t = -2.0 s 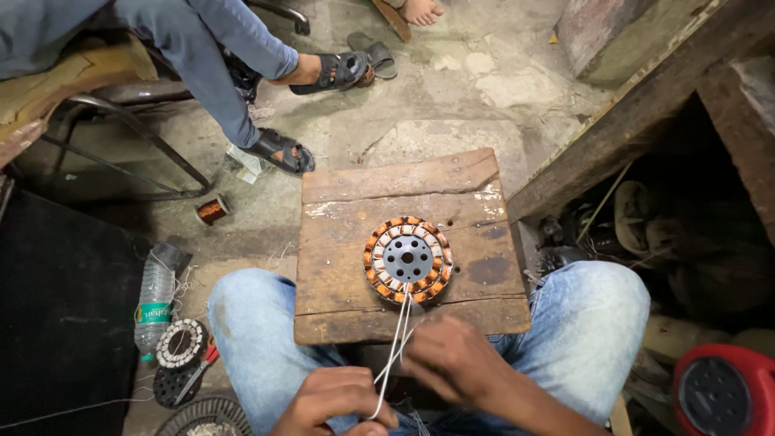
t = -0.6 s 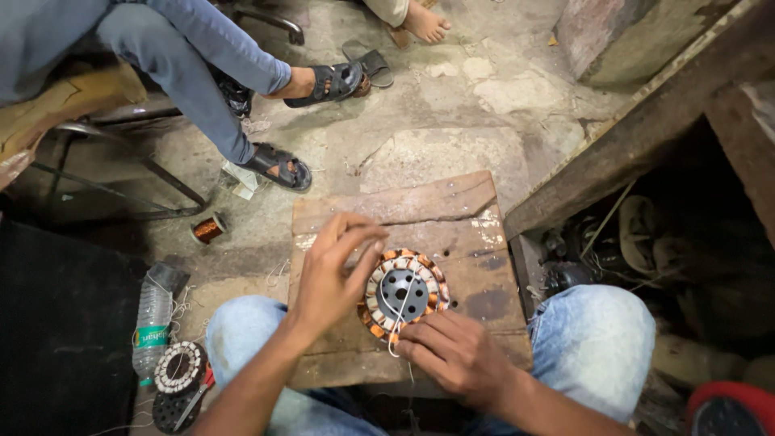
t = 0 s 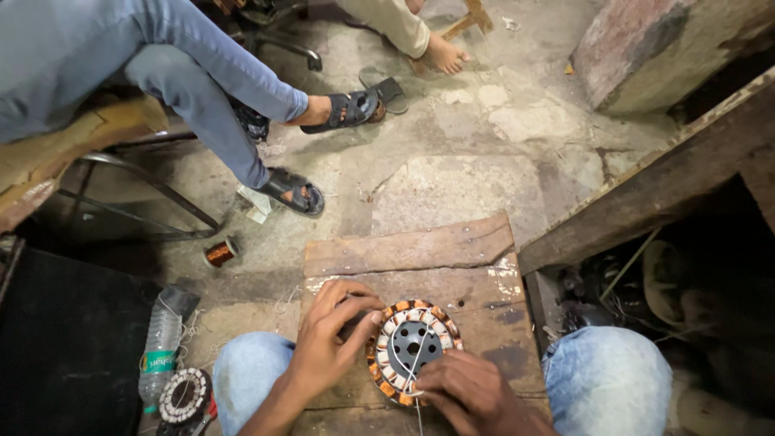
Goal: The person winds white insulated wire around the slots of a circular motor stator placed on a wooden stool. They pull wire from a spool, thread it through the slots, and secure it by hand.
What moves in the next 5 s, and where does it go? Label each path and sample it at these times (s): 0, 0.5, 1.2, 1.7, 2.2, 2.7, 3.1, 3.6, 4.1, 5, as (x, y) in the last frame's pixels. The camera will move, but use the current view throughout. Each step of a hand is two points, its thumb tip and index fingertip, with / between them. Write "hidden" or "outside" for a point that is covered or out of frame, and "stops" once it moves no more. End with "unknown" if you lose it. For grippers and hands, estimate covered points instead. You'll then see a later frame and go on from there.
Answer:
white insulated wire: (409, 378) (408, 380) (403, 389) (405, 389) (406, 388) (408, 389) (410, 407) (403, 403) (403, 376) (410, 368)
left hand: (377, 318)/(377, 306) (379, 323)/(379, 312) (398, 408)/(388, 377) (394, 399)/(393, 371) (393, 396)/(392, 370) (400, 417)/(399, 372) (401, 418)/(398, 380) (396, 414)/(395, 376) (400, 417)/(388, 373) (405, 415)/(408, 386)
right hand: (421, 396)/(422, 386) (423, 404)/(422, 394) (418, 414)/(422, 405) (421, 417)/(427, 408) (421, 416)/(425, 406) (424, 415)/(429, 407) (420, 430)/(425, 423) (412, 422)/(415, 416) (406, 366)/(416, 359) (409, 326)/(420, 321)

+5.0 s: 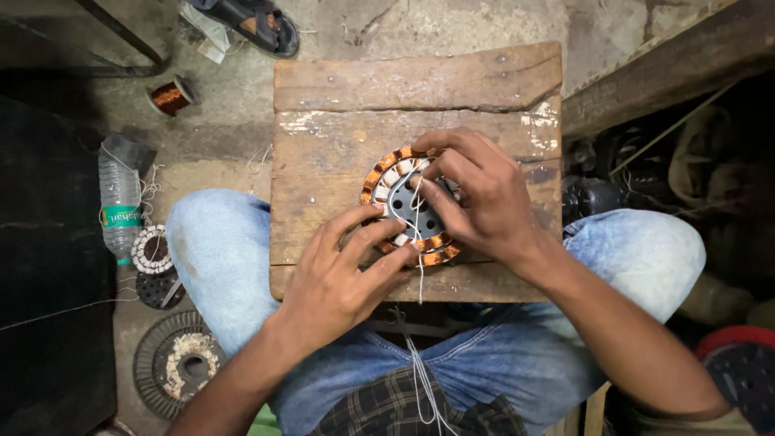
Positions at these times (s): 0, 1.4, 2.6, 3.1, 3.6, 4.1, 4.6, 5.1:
white insulated wire: (417, 230) (409, 311) (397, 311) (406, 297) (406, 277) (408, 284) (410, 283) (426, 358)
left hand: (405, 277)/(413, 248) (399, 266)/(407, 227) (388, 272)/(409, 244) (388, 280)/(405, 257) (385, 284)/(409, 260) (384, 287)/(404, 263) (396, 312)/(417, 297) (401, 377)/(401, 357)
right hand: (419, 184)/(434, 179) outside/(428, 432) (401, 366)/(403, 362) (408, 358)/(406, 361) (398, 326)/(401, 336) (403, 346)/(398, 350) (413, 326)/(400, 325) (563, 342)/(547, 351)

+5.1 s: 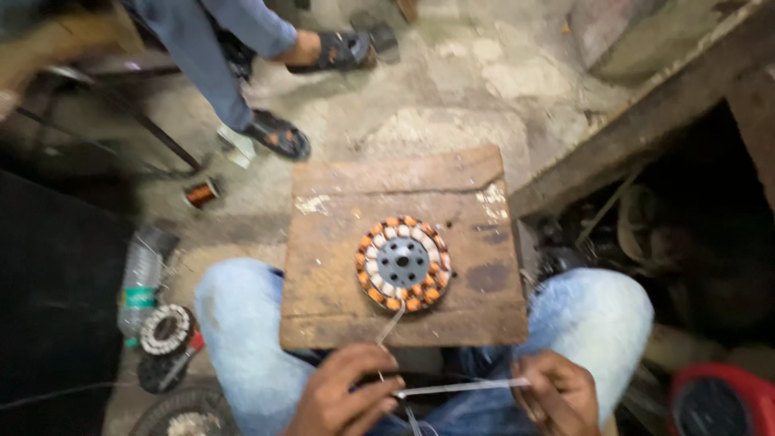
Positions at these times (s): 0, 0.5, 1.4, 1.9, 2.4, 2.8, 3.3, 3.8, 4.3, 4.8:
white insulated wire: (418, 390) (383, 380) (320, 293) (348, 328) (329, 266) (306, 299) (279, 294) (271, 297) (276, 289) (283, 287)
left hand: (396, 403)/(395, 383) (321, 408)/(328, 401) (120, 282)/(141, 288) (343, 354)/(349, 356) (397, 386)/(394, 332) (134, 299)/(153, 292) (359, 348)/(366, 345) (400, 386)/(400, 339) (275, 298)/(256, 270) (142, 254)/(143, 245)
right hand: (535, 371)/(524, 382) (467, 369)/(470, 359) (526, 310)/(528, 299) (439, 361)/(443, 347) (422, 374)/(428, 360) (502, 304)/(503, 293) (435, 345)/(441, 331) (419, 365)/(423, 353) (458, 332)/(458, 325) (491, 313)/(492, 304)

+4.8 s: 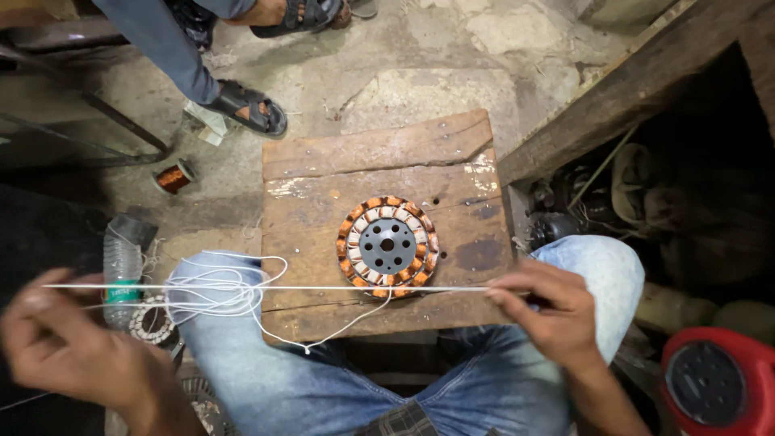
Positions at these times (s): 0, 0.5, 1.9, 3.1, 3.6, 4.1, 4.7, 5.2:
white insulated wire: (260, 288) (235, 294) (237, 271) (229, 281) (233, 296) (233, 300) (227, 280) (221, 283)
left hand: (94, 264)/(95, 253) (314, 333)/(331, 340) (388, 317)/(393, 304) (423, 351)/(424, 338) (400, 350)/(395, 343) (403, 323)/(390, 312) (391, 289)/(384, 287) (400, 310)/(380, 306)
right hand: (489, 297)/(490, 287) (448, 334)/(448, 318) (425, 301)/(419, 283) (423, 317)/(424, 298) (454, 320)/(445, 306) (438, 331)/(432, 316) (442, 285)/(442, 279) (433, 252)/(436, 247)

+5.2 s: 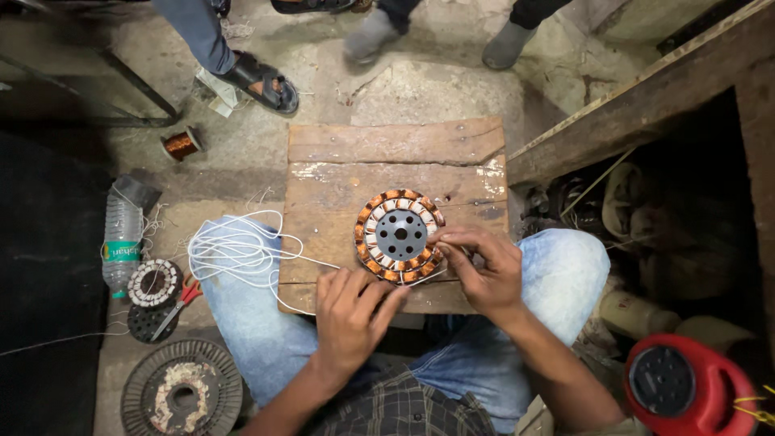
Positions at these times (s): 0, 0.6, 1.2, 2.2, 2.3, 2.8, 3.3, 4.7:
white insulated wire: (245, 252) (243, 259) (243, 263) (243, 277) (241, 275) (245, 270) (254, 264) (251, 260)
left hand: (405, 294)/(387, 288) (406, 296)/(393, 292) (387, 284)/(381, 276) (413, 304)/(382, 300) (405, 299)/(389, 302) (392, 298)/(377, 297) (389, 291)/(379, 289) (387, 283)/(381, 275)
right hand: (441, 244)/(446, 240) (433, 237)/(430, 229) (445, 232)/(443, 226) (437, 415)/(435, 405) (440, 382)/(443, 373) (434, 250)/(436, 245) (440, 236)/(439, 232) (417, 248)/(420, 237)

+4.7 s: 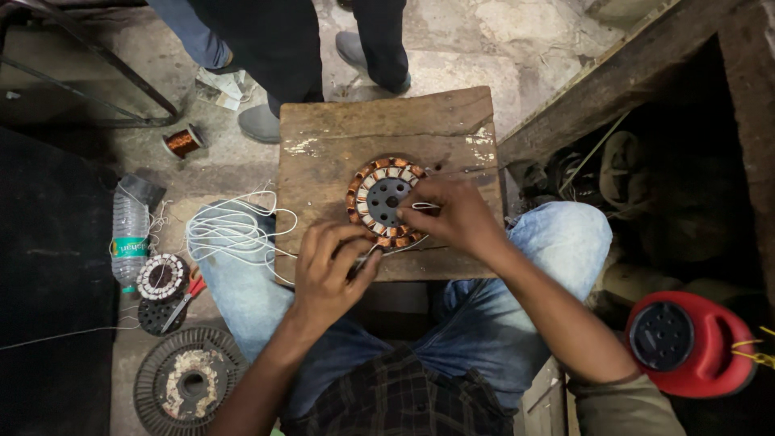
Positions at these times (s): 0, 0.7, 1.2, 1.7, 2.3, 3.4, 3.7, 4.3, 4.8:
white insulated wire: (242, 235) (240, 244) (246, 244) (235, 241) (255, 253) (260, 270) (263, 268) (262, 270) (271, 270)
left hand: (377, 250)/(369, 242) (394, 309)/(400, 295) (370, 315)/(389, 308) (355, 267)/(351, 260) (375, 316)/(371, 305) (401, 370)/(404, 365) (388, 357)/(391, 352) stops
right hand: (405, 216)/(407, 206) (366, 389)/(360, 366) (485, 360)/(464, 337) (591, 421)/(596, 409) (398, 351)/(394, 343) (381, 277)/(394, 274) (396, 401)/(401, 393) (386, 368)/(395, 362) (384, 378)/(389, 369)

